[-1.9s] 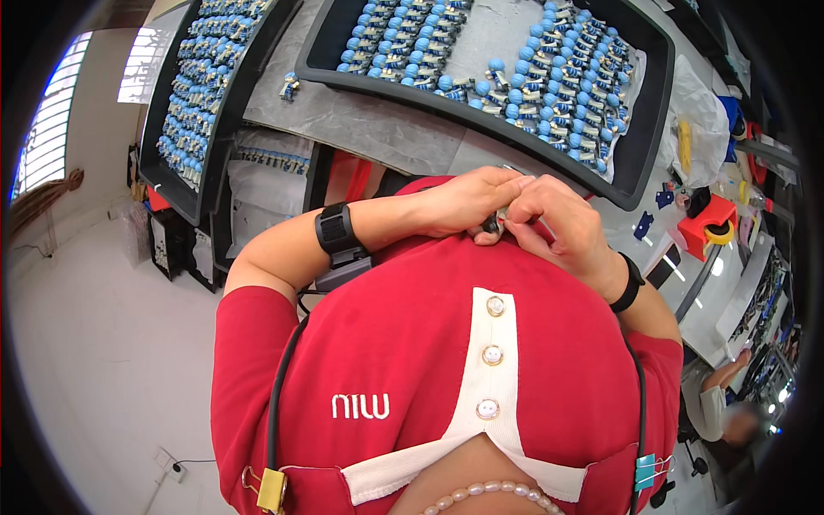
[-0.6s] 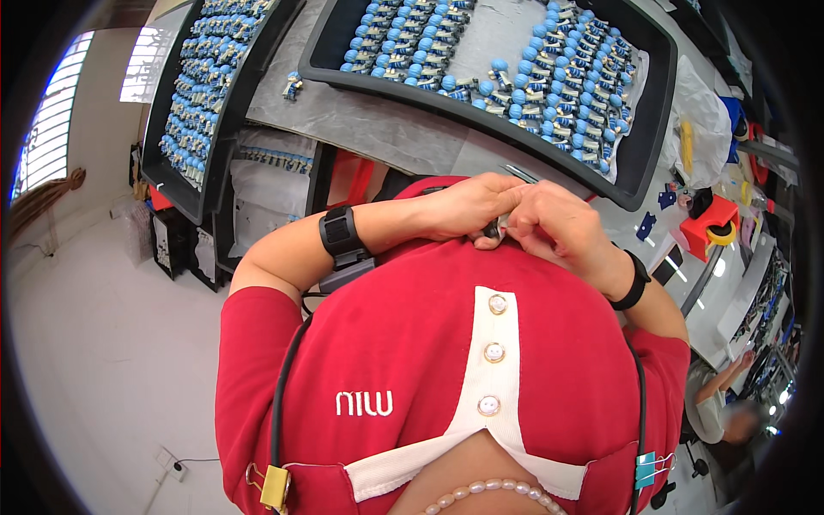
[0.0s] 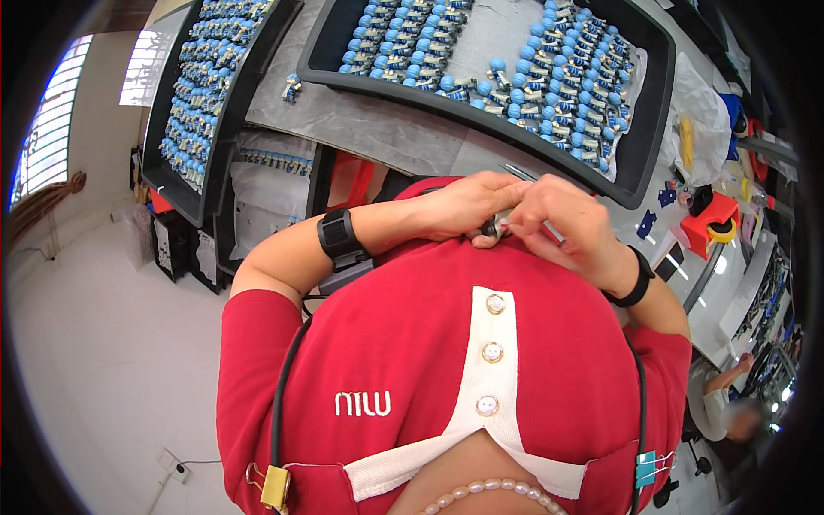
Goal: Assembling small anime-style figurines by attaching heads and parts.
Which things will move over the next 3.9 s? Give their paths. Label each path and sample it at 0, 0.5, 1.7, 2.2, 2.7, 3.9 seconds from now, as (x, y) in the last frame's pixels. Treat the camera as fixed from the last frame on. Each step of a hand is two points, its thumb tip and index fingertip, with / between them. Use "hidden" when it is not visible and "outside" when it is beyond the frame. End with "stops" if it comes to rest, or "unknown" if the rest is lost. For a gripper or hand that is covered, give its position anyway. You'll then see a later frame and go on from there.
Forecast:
blue-haired figurine: (494, 225) (496, 224) (502, 205) (506, 172) (497, 163) (512, 152)
small red sanding pad: hidden hidden (497, 234) (517, 215) (557, 161) hidden
left hand: (526, 184)/(530, 215) (527, 188)/(540, 209) (526, 162)/(535, 192) (497, 126)/(532, 156) (481, 117)/(525, 148) (500, 142)/(518, 118)
right hand: (520, 233)/(528, 232) (525, 227)/(531, 227) (515, 232)/(535, 228) (530, 217)/(540, 206) (561, 166)/(556, 138) (515, 192)/(521, 153)

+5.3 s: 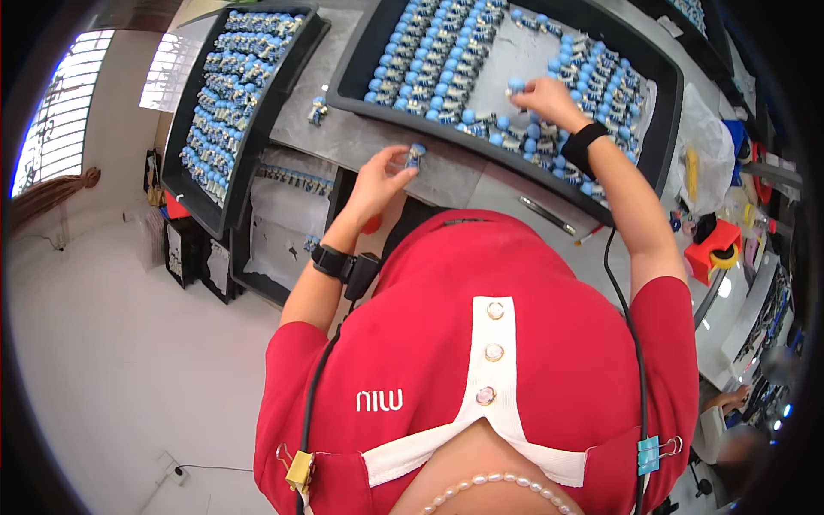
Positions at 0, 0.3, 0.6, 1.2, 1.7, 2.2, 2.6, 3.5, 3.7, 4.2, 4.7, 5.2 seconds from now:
blue-haired figurine: (518, 93) (526, 141) (520, 161) (483, 135) (490, 153) (522, 181) (546, 193) (508, 181) stops
left hand: (412, 176)/(405, 154) (482, 175)/(479, 116) (498, 188)/(508, 125) (429, 226)/(451, 215) (425, 204)/(440, 178) (511, 233)/(540, 140) (537, 252)/(561, 152) (514, 231)/(523, 128) (509, 229)/(522, 127) (516, 228)/(524, 123) (514, 219)/(524, 125) (510, 240)/(518, 130)
right hand: (518, 110)/(527, 108) (530, 147)/(523, 153) (525, 170)/(512, 167) (498, 146)/(490, 146) (508, 162)/(504, 164) (531, 185)/(514, 177) (550, 198)/(537, 203) (577, 180)/(581, 146) (570, 190)/(571, 154) (542, 202)/(538, 181) (539, 197)/(531, 180) (537, 191)/(523, 185)

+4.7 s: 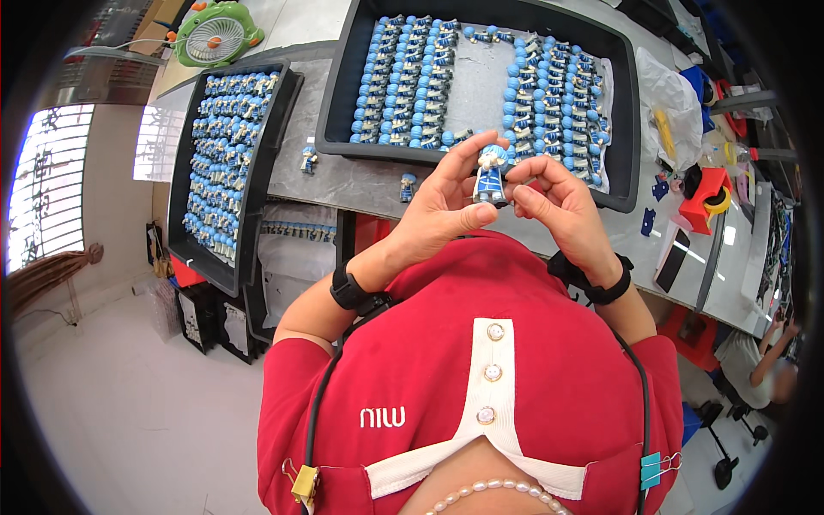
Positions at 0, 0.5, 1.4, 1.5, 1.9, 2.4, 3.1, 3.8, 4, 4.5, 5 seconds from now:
blue-haired figurine: (491, 176) (491, 181) (498, 180) (498, 180) (500, 177) (503, 179) (504, 179) (532, 183) (529, 178) (523, 172) (495, 172)
left hand: (502, 212)/(493, 130) (505, 235)/(489, 136) (517, 235)/(480, 119) (517, 234)/(482, 119) (524, 230)/(482, 114) (527, 228)/(485, 115) (528, 222)/(491, 111) (523, 219)/(514, 133) (534, 198)/(532, 132) (531, 215)/(523, 129) (509, 217)/(497, 121)
right hand: (522, 190)/(511, 177) (519, 185)/(506, 184) (520, 181)/(501, 176) (521, 180)/(502, 176) (526, 177)/(498, 172) (531, 179)/(497, 170) (531, 180)/(502, 173) (532, 168)/(499, 157) (528, 157)/(512, 145) (534, 156)/(523, 135) (520, 171)/(512, 143)

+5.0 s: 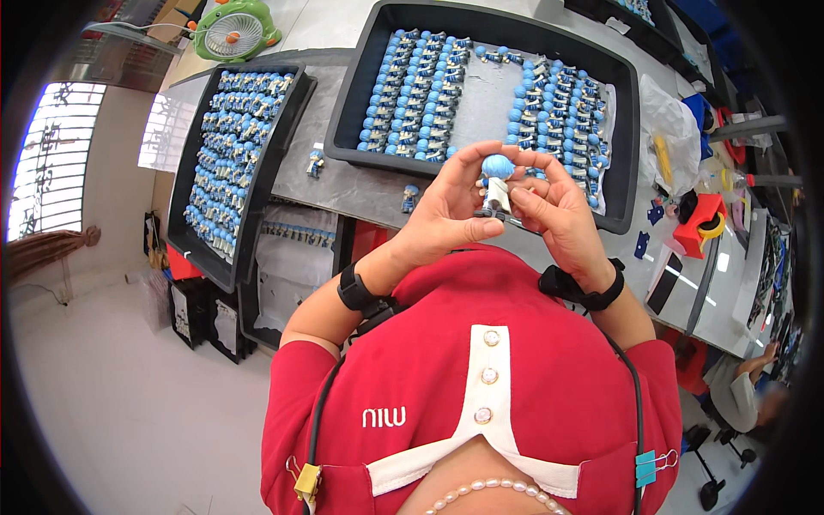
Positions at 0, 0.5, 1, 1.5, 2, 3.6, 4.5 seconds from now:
blue-haired figurine: (497, 187) (477, 188) (471, 194) (478, 200) (477, 200) (406, 200) (400, 198)
blue-haired figurine: hidden hidden hidden hidden hidden (490, 154) (500, 189)
left hand: (508, 229)/(503, 139) (479, 221)/(486, 144) (470, 227)/(482, 151) (477, 234)/(464, 136) (475, 229)/(470, 143) (401, 221)/(400, 183) (500, 233)/(502, 145)
right hand: (521, 187)/(515, 161) (518, 189)/(508, 168) (520, 194)/(511, 181) (516, 198)/(501, 180) (510, 200)/(494, 178) (499, 159)/(496, 144) (506, 198)/(492, 169)

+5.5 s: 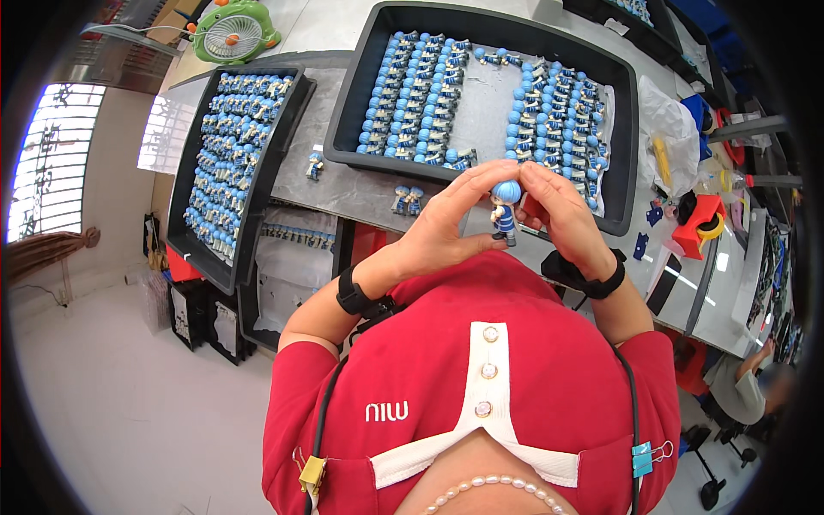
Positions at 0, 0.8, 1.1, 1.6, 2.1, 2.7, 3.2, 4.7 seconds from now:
blue-haired figurine: (505, 212) (506, 202) (507, 200) (505, 200) (505, 202) (499, 208) (401, 180) (328, 168)
left hand: (499, 242)/(519, 171) (512, 248)/(511, 157) (516, 245)/(504, 149) (516, 248)/(497, 145) (508, 244)/(502, 152) (503, 261)/(508, 170) (417, 212)/(399, 150) (426, 182)/(429, 156)
right hand: (526, 172)/(508, 188) (518, 210)/(496, 183) (523, 202)/(493, 181) (526, 202)/(492, 184) (526, 202)/(480, 204) (509, 202)/(492, 222) (508, 219)/(499, 207) (506, 166)/(503, 157)

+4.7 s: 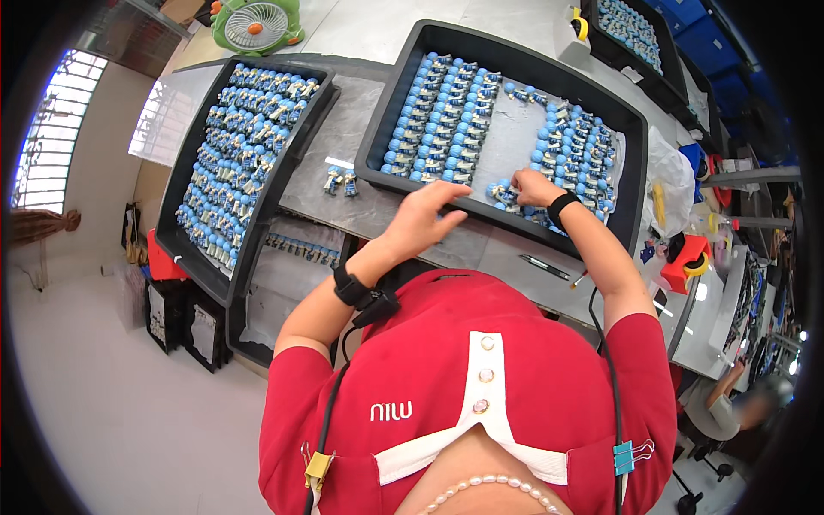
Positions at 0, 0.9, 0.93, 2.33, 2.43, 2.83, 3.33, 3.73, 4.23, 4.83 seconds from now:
blue-haired figurine: (511, 192) (547, 220) (548, 222) (548, 242) (548, 241) (554, 245) (553, 253) (553, 260) (547, 245) (549, 235)
small red sanding pad: hidden hidden hidden (590, 214) (591, 215) (572, 224) (572, 226) (576, 224) (582, 224) hidden
left hand: (464, 214)/(470, 190) (543, 262)/(554, 171) (545, 264)/(557, 173) (535, 265)/(555, 188) (535, 264)/(555, 186) (540, 265)/(562, 188) (537, 271)/(562, 198) (540, 277)/(558, 198) (545, 282)/(542, 183) (542, 275)/(545, 250)
right hand: (519, 199)/(517, 189) (558, 239)/(541, 222) (560, 240)/(541, 223) (592, 216)/(582, 188) (593, 217)/(584, 193) (584, 227)/(587, 215) (578, 233)/(585, 230) (579, 229)/(586, 227) (585, 224)/(580, 217) (578, 254)/(560, 255)

